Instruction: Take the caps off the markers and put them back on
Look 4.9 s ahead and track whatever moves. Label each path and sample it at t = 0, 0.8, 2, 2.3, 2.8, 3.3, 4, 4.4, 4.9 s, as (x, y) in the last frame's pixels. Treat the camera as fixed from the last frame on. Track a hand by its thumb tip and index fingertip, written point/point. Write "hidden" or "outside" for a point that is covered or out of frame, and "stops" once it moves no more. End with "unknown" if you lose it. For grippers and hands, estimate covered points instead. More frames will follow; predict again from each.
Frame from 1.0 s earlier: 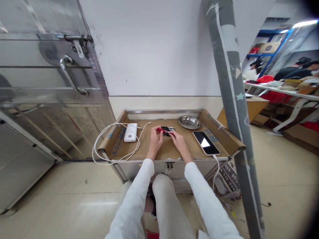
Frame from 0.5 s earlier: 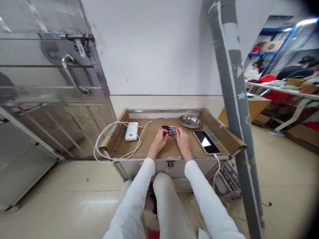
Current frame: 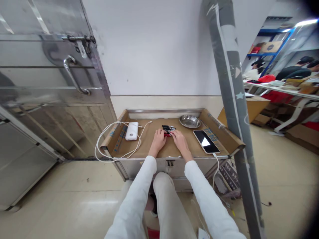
left hand: (165, 136)/(167, 134) (166, 137)/(167, 136) (156, 135)/(157, 133) (156, 135)/(157, 133) (156, 135)/(157, 134) (166, 137)/(167, 137) (165, 131)/(165, 131) (165, 132)/(165, 131) (167, 134)/(168, 135)

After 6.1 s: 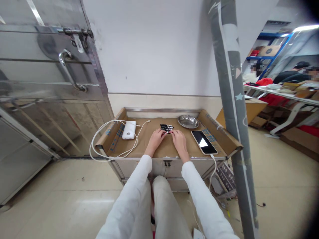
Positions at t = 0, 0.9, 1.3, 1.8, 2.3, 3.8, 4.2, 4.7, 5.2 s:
red marker: (165, 133) (152, 131) stops
black marker: (166, 132) (166, 132) (166, 132) (166, 132) (166, 134) (166, 136) (166, 133) (152, 131) (152, 131)
left hand: (166, 135)/(166, 133) (155, 132)/(155, 131) (156, 133)/(157, 131) (161, 134)/(164, 133) (162, 134)/(162, 134) (167, 137)/(166, 136) (166, 135)/(166, 134) (155, 132)/(155, 131) (153, 133)/(154, 132)
right hand: (173, 133)/(170, 132) (173, 135)/(169, 133) (173, 135)/(169, 133) (173, 135)/(170, 133) (168, 136)/(169, 135) (173, 133)/(171, 133) (172, 133)/(171, 134) (169, 135)/(167, 127) (167, 134)/(164, 130)

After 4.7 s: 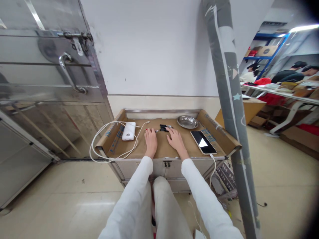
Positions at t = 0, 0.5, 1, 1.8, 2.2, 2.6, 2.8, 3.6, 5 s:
black marker: (165, 130) (165, 130) (165, 130) (165, 130) (165, 130) (167, 131) (166, 135) (165, 133) (151, 133)
left hand: (154, 133)/(154, 132) (152, 133)/(154, 132) (162, 134)/(163, 133) (163, 134)/(164, 135) (164, 134)/(166, 133) (165, 135)/(167, 130) (167, 137)/(167, 134) (165, 134)/(166, 132) (153, 132)/(153, 132)
right hand: (169, 136)/(166, 128) (167, 135)/(164, 131) (170, 134)/(168, 132) (169, 134)/(167, 134) (168, 135)/(166, 134) (170, 132)/(168, 132) (171, 132)/(169, 131) (172, 131)/(170, 131) (170, 134)/(167, 130)

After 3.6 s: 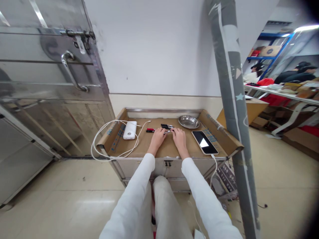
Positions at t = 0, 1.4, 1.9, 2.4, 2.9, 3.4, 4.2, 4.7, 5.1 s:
black marker: (166, 132) (152, 132) stops
left hand: (166, 134)/(167, 132) (154, 131)/(154, 131) (155, 131)/(155, 131) (159, 133)/(159, 131) (162, 134)/(164, 131) (165, 134)/(167, 130) stops

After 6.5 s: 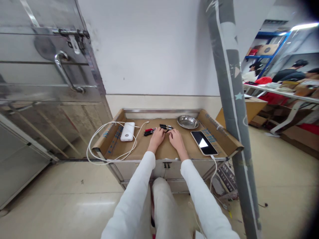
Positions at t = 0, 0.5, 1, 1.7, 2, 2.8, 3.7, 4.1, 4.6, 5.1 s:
black marker: (167, 128) (167, 128) (167, 128) (167, 128) (167, 128) (167, 129) (166, 134) (166, 131) (166, 131) (163, 131)

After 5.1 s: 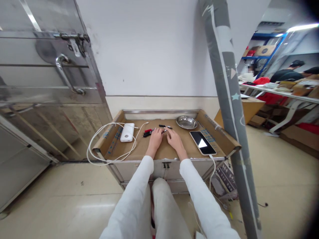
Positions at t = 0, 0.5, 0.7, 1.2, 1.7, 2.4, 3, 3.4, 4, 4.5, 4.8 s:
black marker: (162, 131) (150, 134) stops
black marker: (165, 126) (165, 126) (165, 126) (165, 126) (165, 126) (165, 126) (165, 126) (165, 126) (165, 126) (169, 132) (165, 132)
left hand: (163, 133)/(163, 132) (153, 134)/(154, 133) (152, 136)/(152, 133) (154, 136)/(154, 133) (163, 132)/(164, 129) (162, 131)/(164, 130) (164, 132)/(166, 132) (165, 133)/(165, 134) (165, 133)/(167, 128) (168, 134)/(168, 132) (163, 135)/(163, 134)
right hand: (169, 134)/(166, 128) (171, 134)/(169, 128) (171, 134)/(169, 129) (170, 133)/(169, 128) (172, 133)/(171, 131) (172, 132)/(172, 132) (170, 133)/(168, 133) (169, 133)/(167, 133) (172, 132)/(171, 131) stops

